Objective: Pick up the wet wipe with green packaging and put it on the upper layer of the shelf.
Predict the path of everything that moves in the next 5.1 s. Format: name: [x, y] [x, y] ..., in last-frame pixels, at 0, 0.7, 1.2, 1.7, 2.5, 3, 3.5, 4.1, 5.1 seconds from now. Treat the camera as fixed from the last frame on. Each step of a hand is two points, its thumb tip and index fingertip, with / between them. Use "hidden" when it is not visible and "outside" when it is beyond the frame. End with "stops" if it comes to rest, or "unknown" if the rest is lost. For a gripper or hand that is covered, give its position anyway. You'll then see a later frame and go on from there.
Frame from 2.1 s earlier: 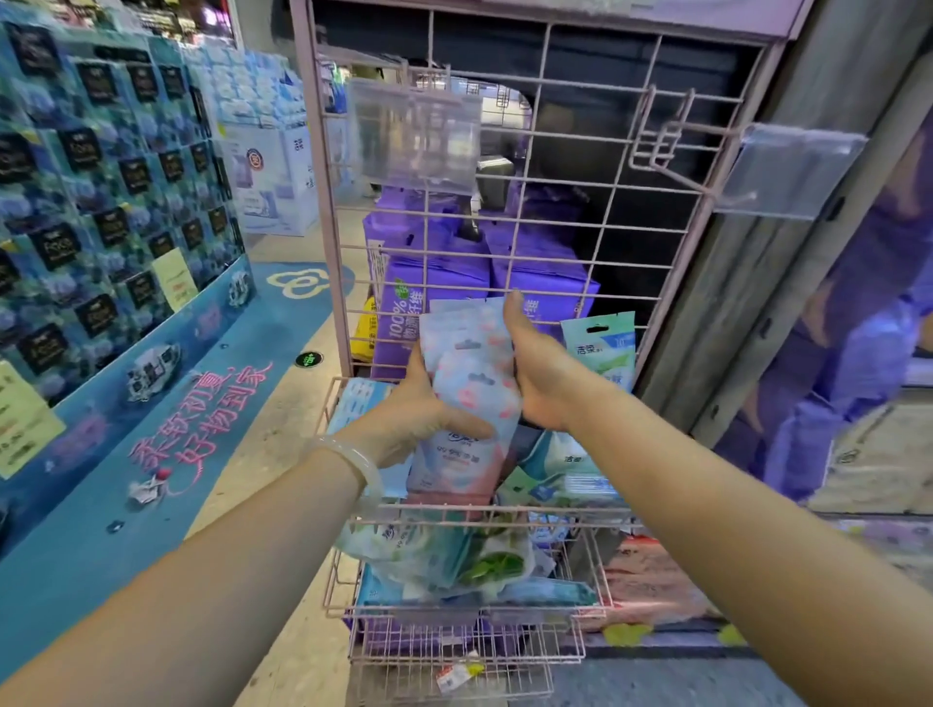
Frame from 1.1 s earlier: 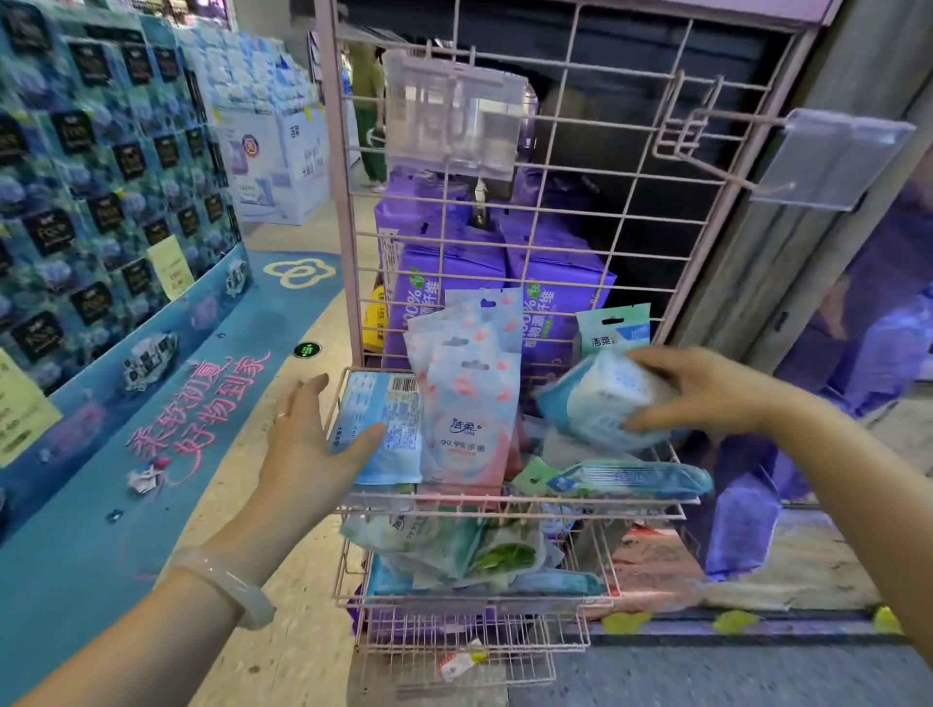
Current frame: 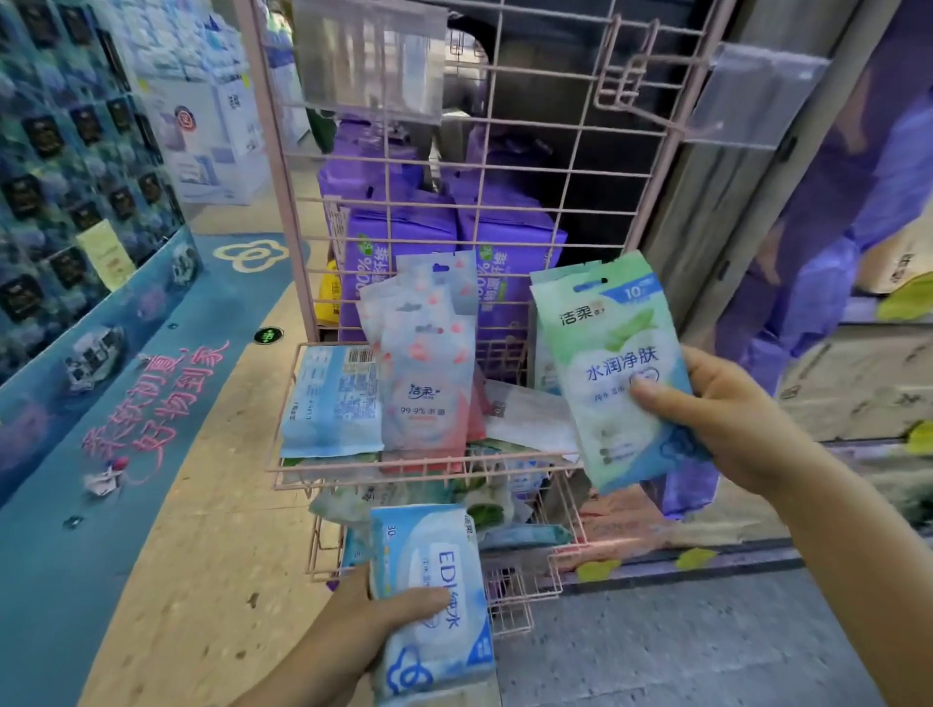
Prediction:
blue EDI wet wipe pack: [430, 598] [512, 579] [464, 585] [473, 579] [493, 574] [552, 516] [570, 487] [546, 501] [546, 501]
green and blue wet wipe packs: [620, 372] [588, 326] [597, 314] [597, 314] [597, 314] [597, 314] [597, 314] [597, 314] [572, 384]
white aloe wet wipe pack: [528, 418] [528, 418] [527, 419] [549, 395] [591, 330] [576, 388] [578, 390] [582, 394] [297, 408]
left hand: [464, 626]/[449, 569] [526, 582]/[515, 561] [481, 583]/[467, 551] [498, 581]/[483, 550] [511, 577]/[493, 551] [556, 498]/[543, 498] [578, 483]/[537, 482] [562, 537]/[561, 473] [313, 393]/[313, 372]
right hand: [639, 392]/[614, 373] [588, 339]/[592, 333] [555, 452]/[552, 397] [579, 391]/[559, 368] [624, 290]/[631, 284] [604, 353]/[616, 346] [606, 353]/[617, 347] [609, 361]/[610, 353] [542, 399]/[598, 337]

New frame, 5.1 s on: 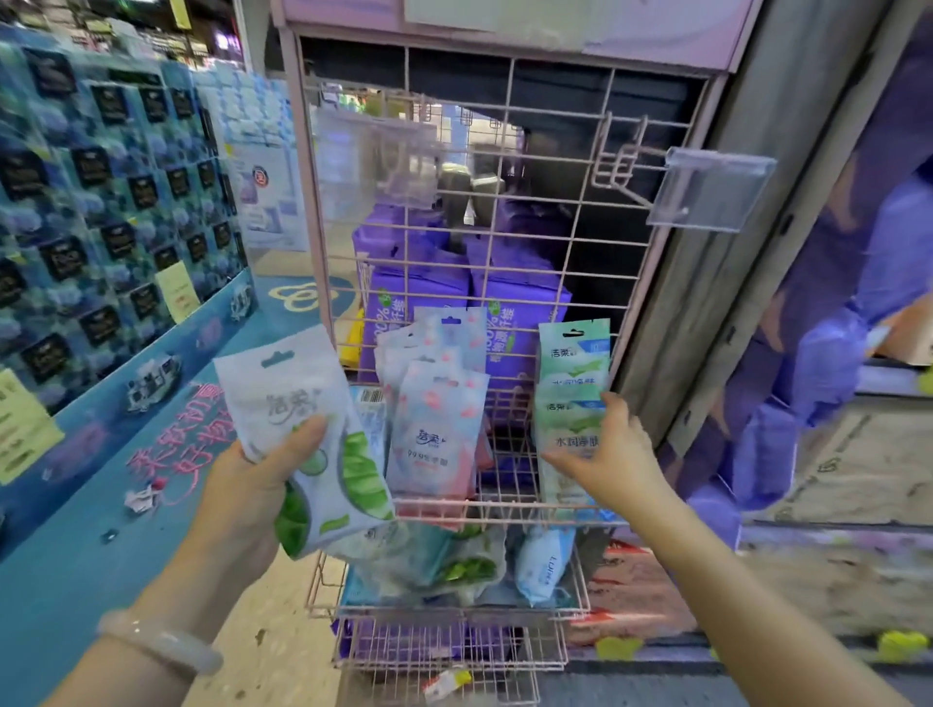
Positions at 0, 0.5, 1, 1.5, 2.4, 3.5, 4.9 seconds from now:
stack of pink wet wipe packs: [434, 420] [434, 420] [434, 420] [435, 353] [463, 369] [492, 372] [453, 398]
green and blue wet wipe packs: [571, 437] [586, 386] [572, 386] [571, 411] stops
white aloe wet wipe pack: [303, 440] [301, 451] [284, 461] [393, 456] [425, 488] [446, 411] [367, 355]
left hand: [319, 427]/[321, 409] [313, 444]/[314, 411] [293, 453]/[303, 423] [412, 464]/[423, 431] [448, 492]/[452, 469] [444, 390]/[455, 389] [359, 338]/[372, 322]
right hand: [540, 450]/[601, 393] [551, 391]/[632, 333] [523, 406]/[617, 350] [442, 419]/[493, 358] [461, 441]/[475, 358] [477, 443]/[491, 367] [525, 329]/[524, 310]

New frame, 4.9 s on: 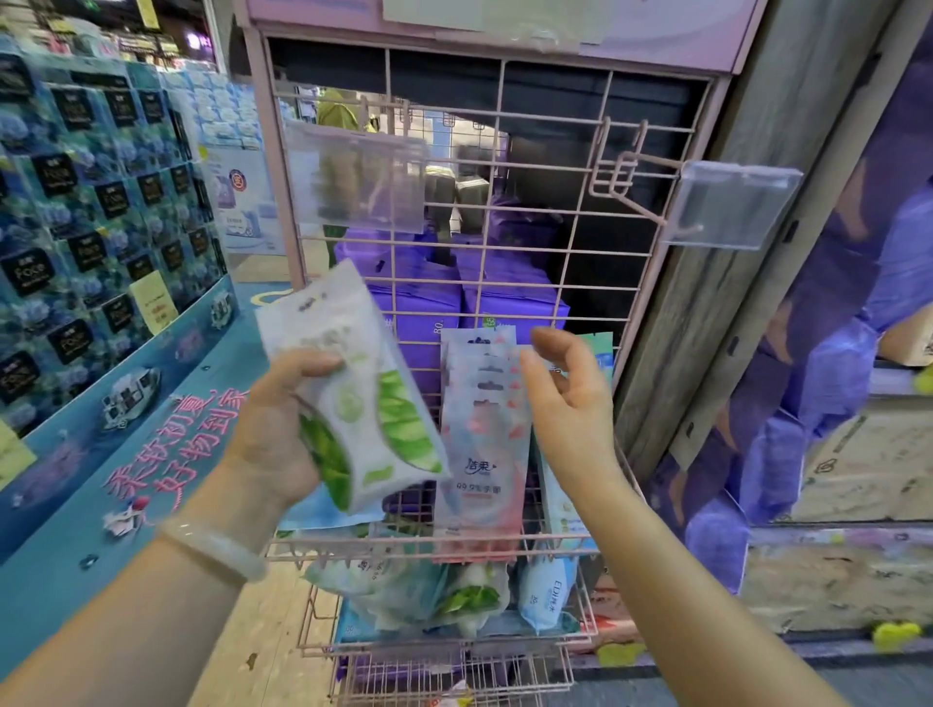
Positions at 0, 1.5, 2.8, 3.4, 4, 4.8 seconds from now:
white aloe wet wipe pack: [354, 386] [163, 491] [346, 443] [337, 431] [330, 444] [330, 444]
blue EDI wet wipe pack: [324, 510] [376, 439] [586, 469] [586, 453] [579, 459] [579, 459]
white aloe wet wipe pack: hidden [313, 352] [355, 355] stops
left hand: [344, 368]/[359, 350] [219, 460]/[289, 406] [383, 509]/[325, 370] [364, 481]/[305, 361] [258, 548]/[216, 546] [391, 567]/[388, 575]
right hand: [524, 350]/[523, 331] [391, 480]/[392, 422] [611, 494]/[592, 435] [597, 459]/[610, 410] [629, 475]/[654, 452] [502, 585]/[496, 592]

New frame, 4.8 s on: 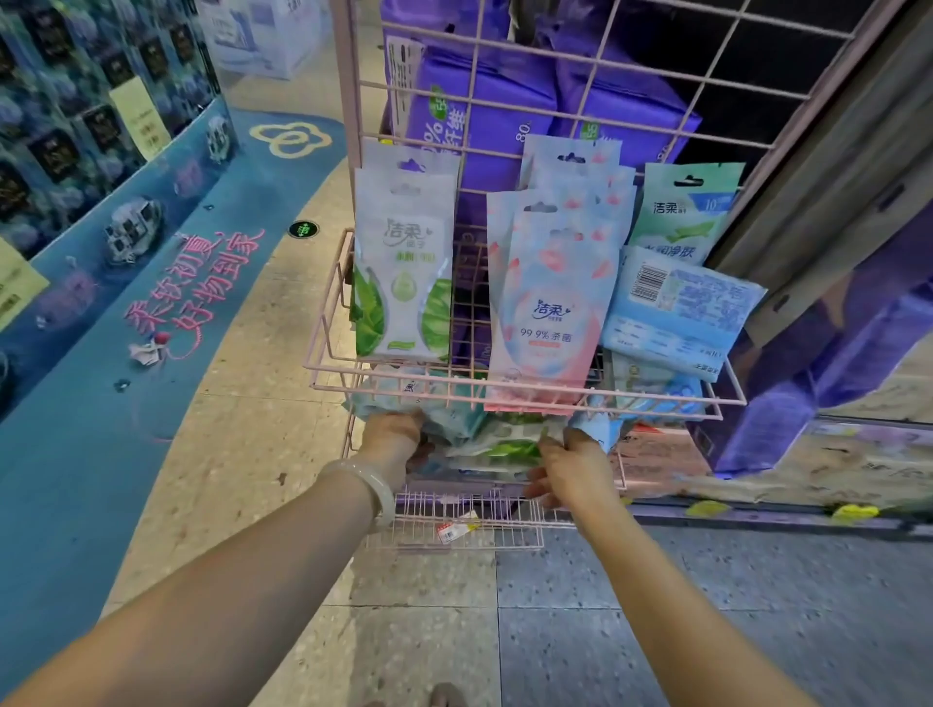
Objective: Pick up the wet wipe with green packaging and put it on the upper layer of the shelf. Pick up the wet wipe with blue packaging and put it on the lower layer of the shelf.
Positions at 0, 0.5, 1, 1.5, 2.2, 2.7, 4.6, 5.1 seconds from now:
white aloe wet wipe pack: [499, 445] [484, 501] [441, 532] [341, 383] [404, 278] [409, 265] [401, 299] [401, 299]
bunch of teal wet wipe packs: [423, 401] [423, 401] [423, 401] [423, 401] [423, 401] [423, 401] [404, 457] [359, 545]
left hand: [431, 413]/[426, 419] [466, 494]/[475, 490] [446, 538]/[447, 515] [299, 379]/[330, 353] [398, 307]/[424, 255] [405, 271]/[372, 202] [410, 456]/[412, 453] [377, 574]/[369, 525]
right hand: [546, 439]/[539, 444] [500, 543]/[490, 533] [450, 580]/[457, 574] [388, 420]/[388, 380] [422, 212]/[428, 260] [444, 191]/[434, 202] [436, 419]/[450, 411] [406, 526]/[392, 526]

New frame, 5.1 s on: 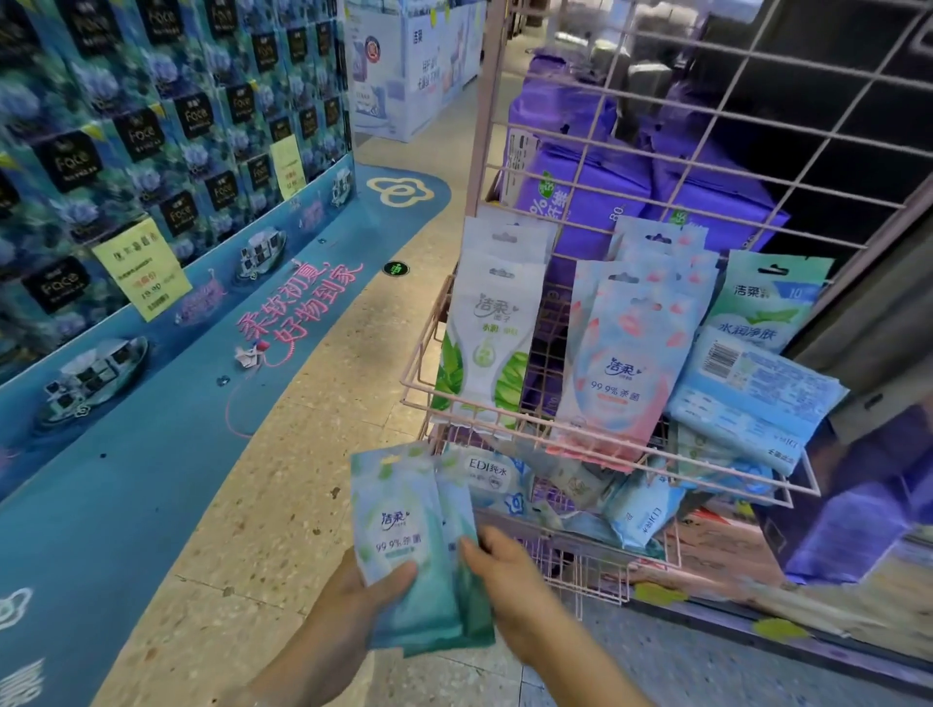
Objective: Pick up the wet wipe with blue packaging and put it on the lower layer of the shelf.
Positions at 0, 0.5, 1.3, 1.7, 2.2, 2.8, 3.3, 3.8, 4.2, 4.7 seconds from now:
blue EDI wet wipe pack: [755, 398] [755, 398] [806, 369] outside outside [864, 416] [884, 416] [923, 383] [889, 400] [903, 408]
bunch of teal wet wipe packs: [418, 548] [493, 488] [570, 450] [671, 422] [747, 384] [726, 373] [739, 372] [746, 336] [737, 346] [757, 409]
right hand: [455, 549]/[443, 546] [514, 543]/[511, 481] [807, 415]/[844, 379] outside outside [849, 436]/[861, 425] [876, 445]/[865, 426] [921, 432]/[925, 394] [887, 441]/[884, 409] [900, 468]/[910, 414]

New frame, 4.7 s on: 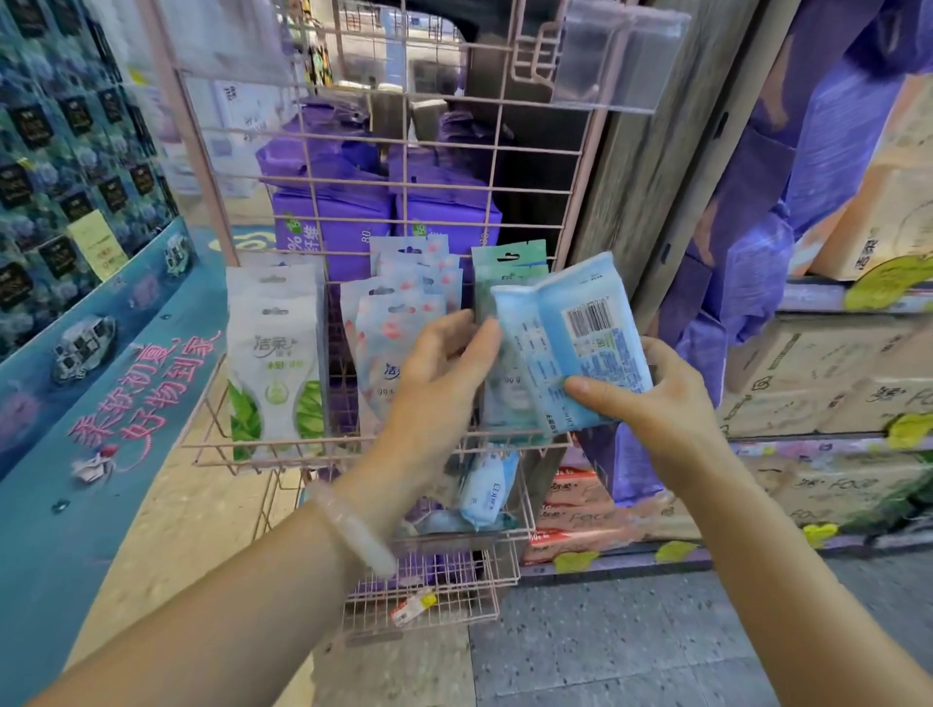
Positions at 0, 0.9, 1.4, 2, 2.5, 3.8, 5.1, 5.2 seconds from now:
blue EDI wet wipe pack: [488, 485] [488, 485] [488, 485] [488, 485] [488, 485] [488, 485] [517, 491] [511, 495]
blue EDI wet wipe pack: [571, 346] [297, 600] [326, 504] [319, 496] [319, 496] [319, 496] [324, 493] [317, 487]
teal wet wipe pack: hidden [422, 521] [438, 510] [442, 539] [433, 565] [540, 368] [558, 354] [558, 354]
left hand: [496, 323]/[491, 314] [283, 597]/[286, 601] [309, 559]/[314, 504] [403, 555]/[385, 514] [346, 546]/[371, 568] [552, 394]/[489, 328] [370, 546]/[364, 502] [345, 536]/[336, 500]
right hand: [572, 392]/[596, 348] [384, 542]/[402, 523] [451, 533]/[442, 533] [452, 527]/[450, 516] [443, 514]/[436, 528] [530, 367]/[538, 331] [500, 489]/[537, 473] [494, 505]/[531, 488]

